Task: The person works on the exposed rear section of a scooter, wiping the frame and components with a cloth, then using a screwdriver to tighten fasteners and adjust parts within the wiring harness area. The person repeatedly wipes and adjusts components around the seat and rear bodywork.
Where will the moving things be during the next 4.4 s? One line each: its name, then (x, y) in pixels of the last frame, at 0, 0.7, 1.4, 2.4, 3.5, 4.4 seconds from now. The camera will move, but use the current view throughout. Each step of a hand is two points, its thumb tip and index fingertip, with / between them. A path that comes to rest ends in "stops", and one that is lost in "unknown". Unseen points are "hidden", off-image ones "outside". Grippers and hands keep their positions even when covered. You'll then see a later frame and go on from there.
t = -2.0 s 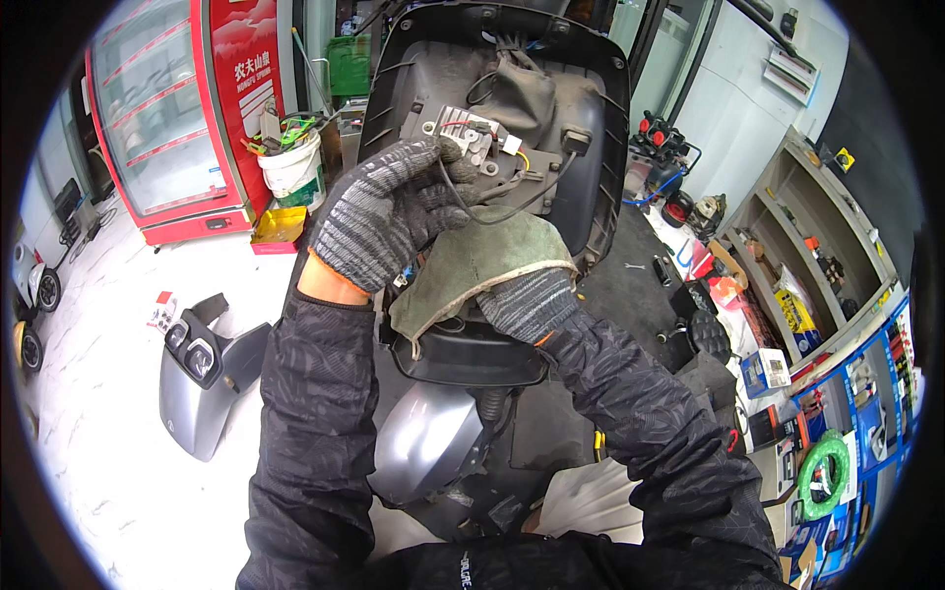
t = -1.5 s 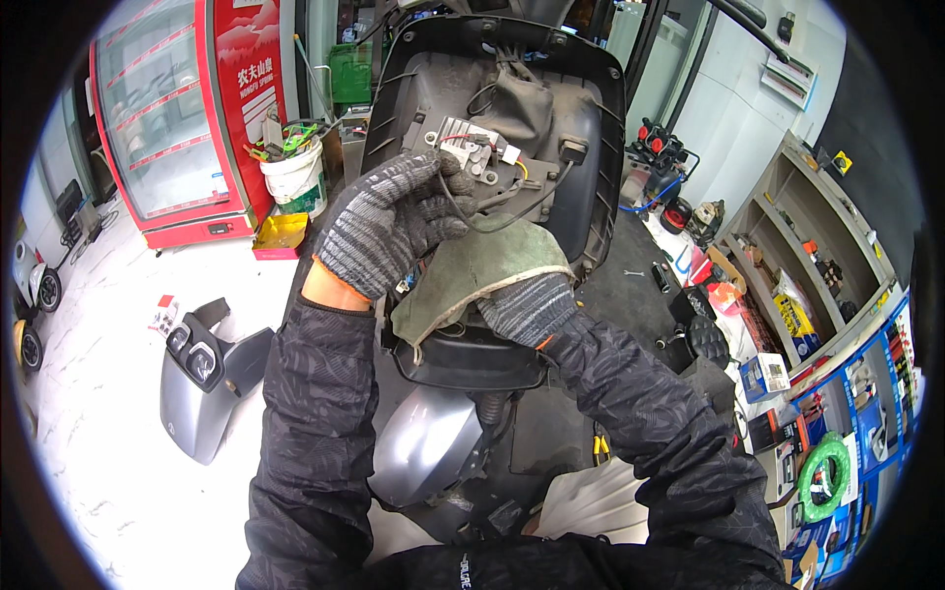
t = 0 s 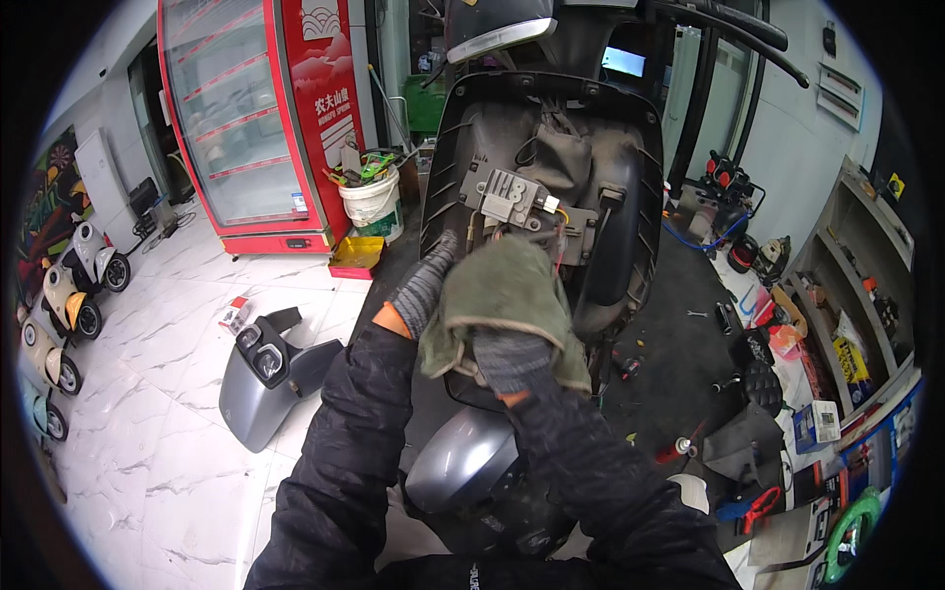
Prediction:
green cleaning cloth: (502, 299) (499, 341) (502, 351) (507, 300) (656, 307) (650, 227)
left hand: (450, 236)/(474, 258) (460, 240)/(477, 240) (464, 236)/(488, 262) (480, 281)/(487, 272) (617, 385)/(615, 313) (468, 231)/(463, 222)
right hand: (519, 314)/(498, 283) (468, 333)/(471, 302) (479, 380)/(498, 359) (487, 331)/(482, 305) (647, 334)/(659, 287) (640, 237)/(647, 204)

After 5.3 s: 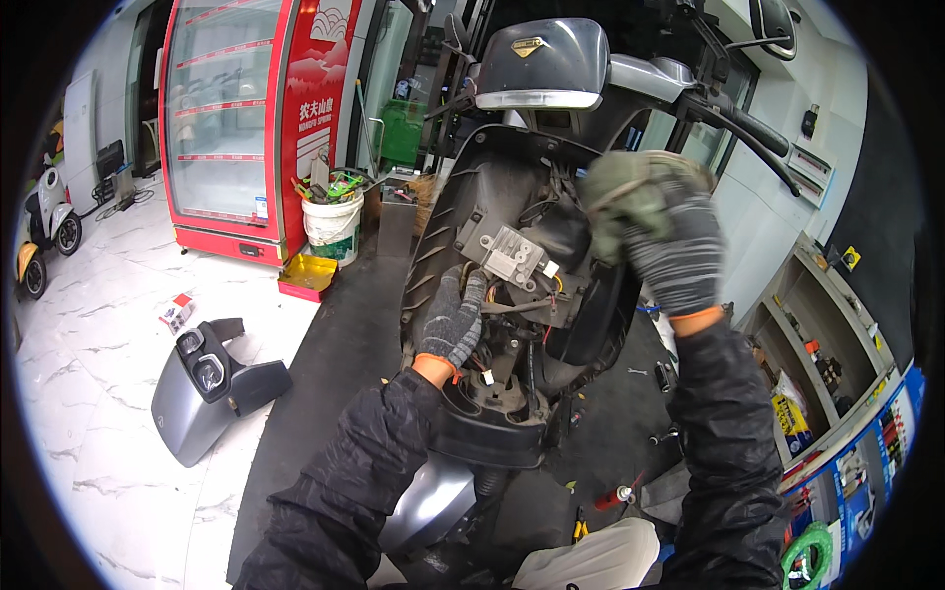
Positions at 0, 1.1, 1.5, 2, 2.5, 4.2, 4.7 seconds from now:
green cleaning cloth: (628, 195) (648, 234) (574, 222) (548, 213) (566, 234) (585, 429) (628, 353)
left hand: (477, 279)/(463, 268) (478, 277)/(463, 270) (478, 275)/(462, 269) (481, 275)/(464, 270) (485, 275)/(470, 268) (583, 457)/(590, 402) (552, 423)/(542, 412)
right hand: (623, 225)/(635, 179) (611, 264)/(623, 233) (577, 243)/(579, 215) (540, 215)/(536, 202) (558, 228)/(545, 205) (586, 439)/(596, 417) (599, 381)/(637, 345)

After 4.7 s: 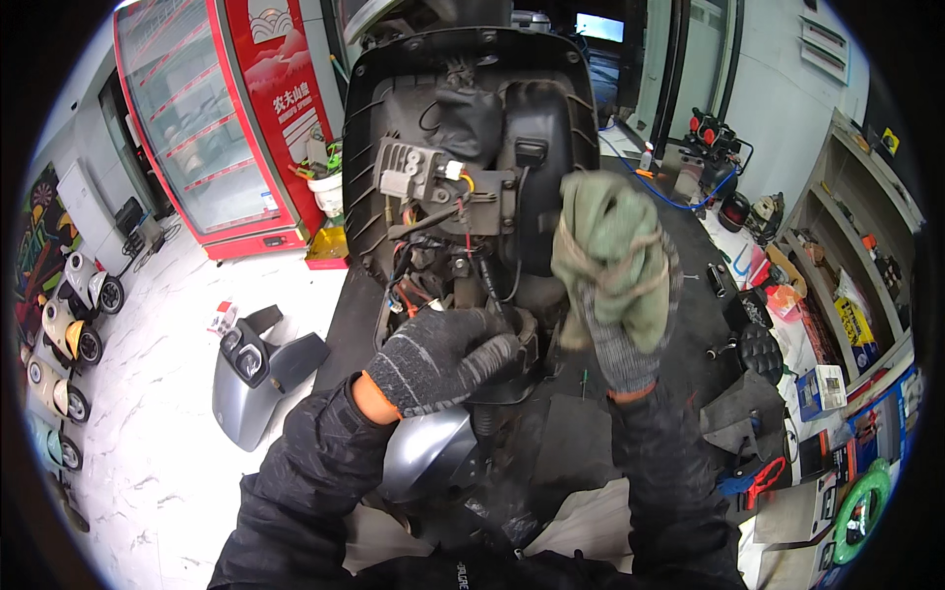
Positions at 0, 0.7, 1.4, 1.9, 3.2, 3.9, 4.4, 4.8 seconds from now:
green cleaning cloth: (610, 254) (489, 319) (500, 320) (507, 316) (540, 320) (510, 313) (545, 308) (538, 328)
left hand: (507, 352)/(503, 339) (447, 416)/(446, 400) (463, 407)/(461, 398) (472, 429)/(469, 425) (531, 399)/(509, 347) (527, 359)/(494, 325) (499, 376)/(459, 329) (493, 384)/(463, 335)
right hand: (580, 293)/(618, 242) (495, 353)/(509, 312) (500, 356)/(517, 329) (526, 344)/(518, 306) (551, 371)/(579, 322) (523, 355)/(530, 315) (555, 345)/(572, 314) (551, 352)/(570, 311)

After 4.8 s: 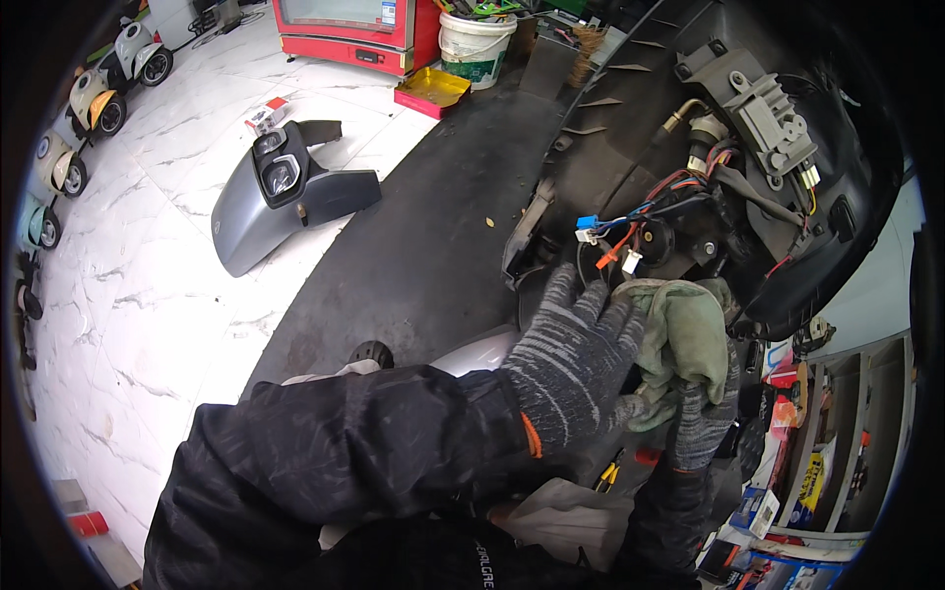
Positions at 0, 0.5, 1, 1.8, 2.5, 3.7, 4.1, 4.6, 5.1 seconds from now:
green cleaning cloth: (681, 339) (684, 333) (679, 331) (670, 332) (667, 333) (733, 379) (669, 353) (678, 355) (677, 371)
left hand: (639, 393)/(630, 310) (658, 376)/(635, 305) (651, 357)/(626, 306) (657, 383)/(658, 323) (631, 382)/(641, 340) (612, 381)/(651, 325) (605, 383)/(636, 324) stops
right hand: (684, 376)/(717, 345) (685, 371)/(707, 347) (674, 364)/(695, 344) (665, 361)/(697, 331) (663, 372)/(702, 336) (758, 400)/(772, 393) (678, 348)/(690, 339) (674, 356)/(676, 325) (675, 341)/(697, 331)

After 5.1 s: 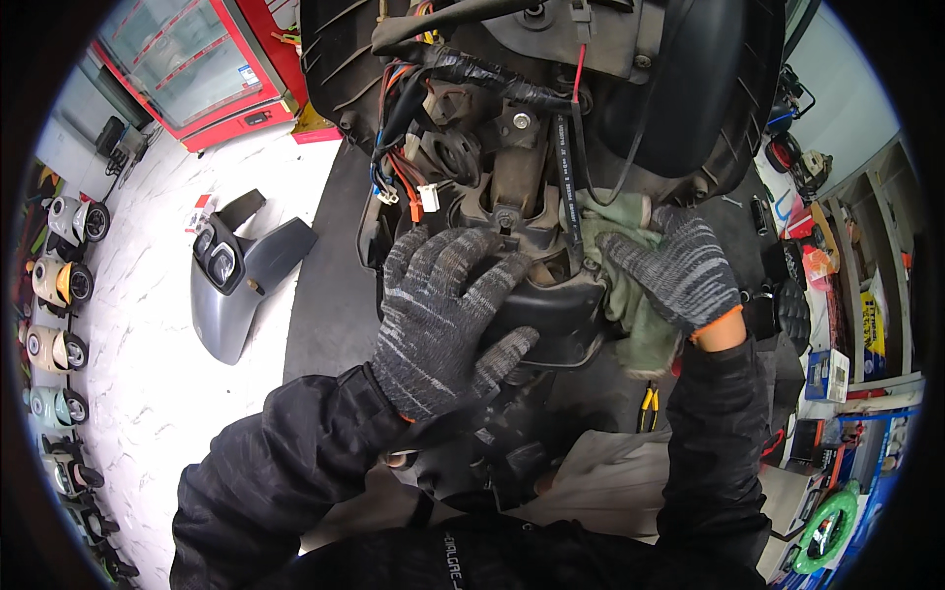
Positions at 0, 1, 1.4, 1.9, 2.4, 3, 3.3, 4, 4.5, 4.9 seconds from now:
green cleaning cloth: (631, 280) (662, 259) (619, 288) (642, 318) (654, 361) (628, 315) (619, 317) (647, 303) (657, 339) (653, 331)
left hand: (518, 340)/(515, 261) (517, 334)/(516, 258) (518, 333)/(515, 257) (521, 334)/(517, 257) (522, 342)/(536, 279) (576, 262)/(559, 240) (582, 251)/(562, 216) (583, 426)/(602, 383) (527, 440)/(547, 383) (512, 427)/(538, 381)
right hand: (605, 248)/(639, 223) (705, 207)/(702, 177) (604, 251)/(599, 224) (605, 239)/(601, 226) (667, 322)/(681, 320) (639, 268)/(642, 274) (626, 260)/(631, 269) (659, 243)/(667, 255) (615, 261)/(641, 258) (608, 268)/(631, 260)

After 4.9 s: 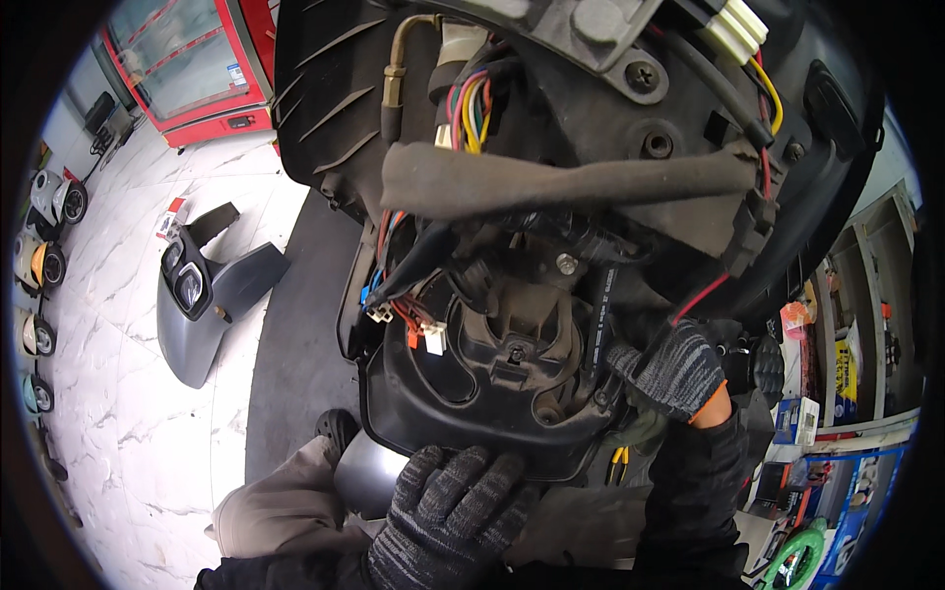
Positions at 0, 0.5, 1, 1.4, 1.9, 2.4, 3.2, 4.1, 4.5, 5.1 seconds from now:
green cleaning cloth: (641, 425) (638, 426) (635, 427) (624, 422) (657, 423) (666, 440) (650, 430) (651, 412) (636, 425) (617, 430)
left hand: (500, 527)/(529, 491) (501, 525)/(529, 488) (506, 533)/(532, 487) (516, 524)/(531, 482) (517, 543)/(535, 507) (490, 544)/(511, 506) (484, 523)/(500, 485) (490, 512)/(499, 472) (481, 513)/(491, 477) (476, 503)/(484, 479)
right hand: (604, 361)/(626, 348) (591, 353)/(616, 338) (583, 340)/(604, 329) (584, 355)/(608, 345) (637, 341)/(637, 317) (633, 349)/(634, 310) (615, 347)/(621, 306) (609, 335)/(627, 303) (601, 348)/(610, 339) (565, 343)/(589, 340)

